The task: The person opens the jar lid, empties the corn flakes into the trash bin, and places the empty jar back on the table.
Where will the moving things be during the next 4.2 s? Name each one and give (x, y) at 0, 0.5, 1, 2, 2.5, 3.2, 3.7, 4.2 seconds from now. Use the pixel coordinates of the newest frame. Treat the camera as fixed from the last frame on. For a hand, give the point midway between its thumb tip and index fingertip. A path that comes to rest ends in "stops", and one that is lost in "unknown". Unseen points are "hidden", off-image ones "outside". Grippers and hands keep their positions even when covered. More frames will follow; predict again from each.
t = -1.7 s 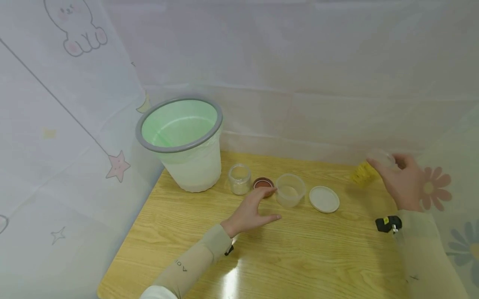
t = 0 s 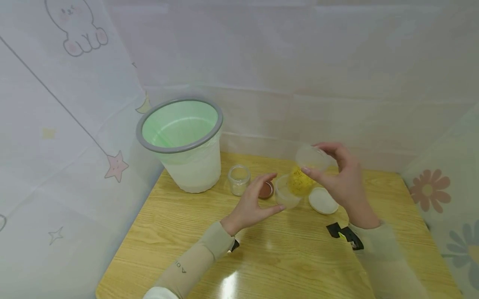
clear plastic jar of corn flakes: (305, 174) (280, 186) (273, 189) (272, 193) (272, 192) (272, 194) (272, 195) (274, 204)
translucent plastic jar lid: (312, 159) (286, 173) (277, 177) (275, 183) (274, 183) (275, 185) (276, 187) (279, 195)
left hand: (286, 191) (285, 190) (283, 191) (286, 192) (287, 192) (287, 195) (289, 199) (291, 210)
right hand: (316, 159) (289, 175) (280, 180) (266, 182) (266, 183) (266, 186) (265, 191) (269, 202)

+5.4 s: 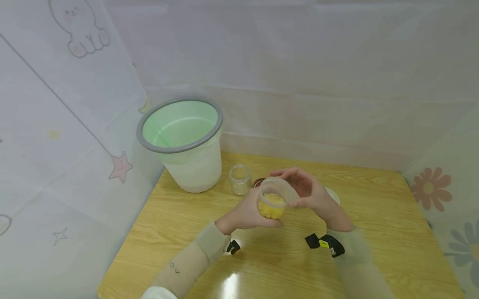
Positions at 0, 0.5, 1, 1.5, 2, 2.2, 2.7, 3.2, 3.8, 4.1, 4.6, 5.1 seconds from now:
left hand: (290, 212) (285, 203) (290, 204) (286, 202) (288, 203) (291, 205) (287, 204) (288, 206) (287, 205) (286, 203) (290, 206) (287, 204)
right hand: (286, 192) (280, 189) (268, 189) (283, 187) (271, 191) (267, 192) (281, 188) (276, 191) (282, 186) (284, 187) (271, 193) (284, 186)

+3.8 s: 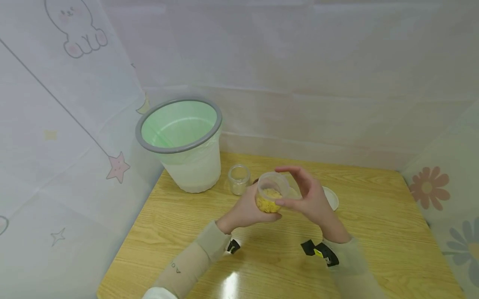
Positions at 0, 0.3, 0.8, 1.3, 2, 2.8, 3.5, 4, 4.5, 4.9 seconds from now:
clear plastic jar of corn flakes: (270, 198) (269, 196) (274, 200) (269, 197) (274, 200) (271, 198) (273, 200) (270, 197) (266, 195) (262, 192)
translucent plastic jar lid: (273, 185) (272, 184) (278, 189) (273, 185) (279, 189) (275, 186) (287, 181) (294, 176) stops
right hand: (282, 186) (284, 187) (270, 193) (284, 186) (271, 191) (276, 188) (281, 177) (291, 176) (295, 174) (295, 173)

